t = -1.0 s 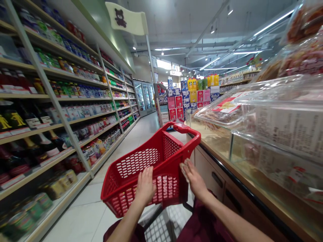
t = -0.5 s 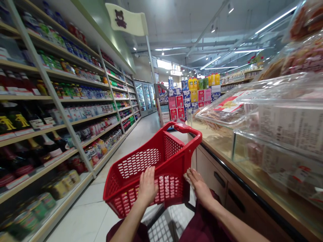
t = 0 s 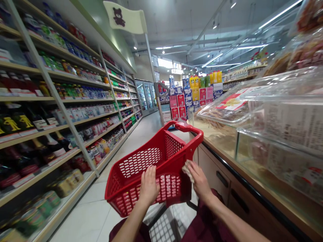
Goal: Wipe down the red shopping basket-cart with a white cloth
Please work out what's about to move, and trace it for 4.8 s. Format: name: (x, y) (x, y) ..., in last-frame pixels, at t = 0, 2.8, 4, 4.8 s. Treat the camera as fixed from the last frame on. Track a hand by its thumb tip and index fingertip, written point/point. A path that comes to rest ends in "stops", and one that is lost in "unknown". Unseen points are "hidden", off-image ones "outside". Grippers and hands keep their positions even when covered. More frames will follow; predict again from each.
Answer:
white cloth: (187, 171) hidden (131, 196) (159, 181)
left hand: (155, 181)/(155, 166) (146, 185)/(151, 169) (118, 214)/(122, 189) (144, 190)/(143, 175)
right hand: (194, 173)/(186, 163) (161, 187)/(155, 182) (133, 210)/(126, 205) (161, 181)/(155, 177)

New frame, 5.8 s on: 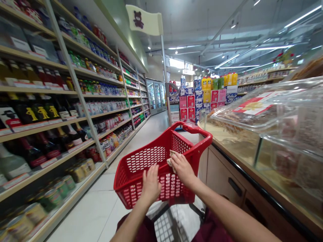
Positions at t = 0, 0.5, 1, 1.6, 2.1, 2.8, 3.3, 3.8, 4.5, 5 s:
white cloth: (172, 160) (183, 151) (190, 145) (188, 147) (179, 150) (182, 153) (182, 148) (187, 148) (191, 142) (180, 155)
left hand: (154, 185)/(157, 168) (162, 185)/(163, 167) (162, 187)/(163, 167) (164, 188)/(164, 167) (164, 189)/(164, 168) (166, 189)/(166, 168) (167, 189)/(167, 172) (167, 189)/(168, 172) stops
right hand: (178, 162)/(172, 158) (193, 152)/(186, 148) (196, 151)/(189, 144) (195, 154)/(188, 147) (179, 151)/(179, 150) (186, 154)/(180, 151) (184, 150)/(181, 147) (192, 150)/(186, 143) (191, 149)/(186, 143) (187, 155)/(181, 150)

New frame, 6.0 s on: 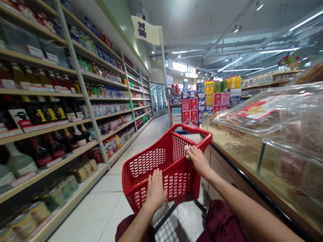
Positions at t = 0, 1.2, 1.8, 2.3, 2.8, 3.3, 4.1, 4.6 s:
red shopping cart: (166, 168) (175, 165) (173, 164) (178, 162) (178, 161) (177, 160) stops
white cloth: (187, 151) (173, 178) (176, 187) (191, 176) (186, 178) (176, 178) (187, 174) (181, 188)
left hand: (165, 192)/(163, 171) (164, 199)/(163, 180) (165, 191)/(161, 191) (169, 188)/(172, 183) (169, 195)/(171, 179) (163, 190)/(167, 178) stops
right hand: (190, 159)/(183, 153) (176, 182)/(169, 174) (178, 197)/(169, 186) (191, 182)/(188, 172) (189, 183)/(182, 176) (183, 182)/(177, 174) (189, 181)/(182, 174) (187, 198)/(179, 191)

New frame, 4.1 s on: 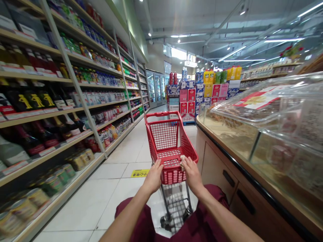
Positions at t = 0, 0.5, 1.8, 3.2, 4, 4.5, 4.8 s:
white cloth: (182, 161) (176, 174) (195, 165) (169, 179) (182, 173) (191, 160) (196, 166)
left hand: (158, 177)/(164, 166) (157, 175)/(164, 166) (169, 182)/(172, 166) (157, 180)/(162, 165) (166, 182)/(169, 166) (168, 183)/(170, 166) (168, 184)/(170, 167)
right hand: (184, 168)/(178, 162) (181, 183)/(174, 177) (201, 178)/(194, 169) (173, 186)/(166, 181) (187, 183)/(179, 177) (197, 177)/(189, 168) (202, 177)/(194, 168)

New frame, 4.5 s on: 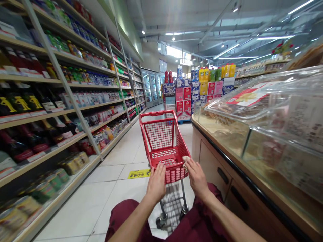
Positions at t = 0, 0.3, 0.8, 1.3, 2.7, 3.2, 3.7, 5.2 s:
white cloth: (186, 160) (191, 166) (188, 154) (182, 161) (171, 168) (166, 170) (173, 167) (176, 166)
left hand: (163, 184)/(165, 167) (163, 185)/(165, 168) (156, 184)/(158, 167) (156, 185)/(158, 167) (158, 188)/(160, 169) stops
right hand: (192, 177)/(184, 168) (197, 177)/(189, 167) (191, 163)/(185, 156) (181, 165)/(176, 160) (178, 170)/(172, 163) (175, 171)/(168, 165) (179, 170)/(173, 162) (180, 170)/(177, 160)

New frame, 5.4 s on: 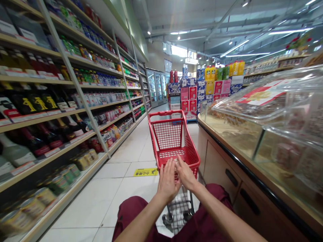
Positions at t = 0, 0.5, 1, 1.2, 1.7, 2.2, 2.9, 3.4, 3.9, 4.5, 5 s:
red shopping cart: (173, 147) (173, 147) (176, 149) (176, 150) (177, 150) (177, 150) (176, 153) (161, 153) (155, 157) (155, 158) (158, 157)
white cloth: (176, 163) (170, 165) (167, 169) (183, 174) (183, 175) (177, 173) (188, 178) (180, 174) (159, 162) (132, 157) (133, 153)
left hand: (176, 181)/(175, 163) (165, 171)/(167, 161) (167, 169)/(171, 164) (182, 178)/(184, 167) (176, 175)/(181, 167) (174, 173)/(177, 169) (185, 179)/(186, 176) (175, 172)/(179, 167) (153, 163)/(159, 157) (131, 158)/(136, 152) (135, 155)/(139, 149)
right hand: (176, 165)/(176, 156) (180, 168)/(177, 158) (185, 172)/(183, 159) (187, 173)/(186, 160) (187, 177)/(185, 164) (187, 175)/(185, 163) (198, 167)/(195, 168) (189, 170)/(185, 174) (184, 168)/(183, 168) (190, 163)/(187, 160) (194, 161)/(192, 163)

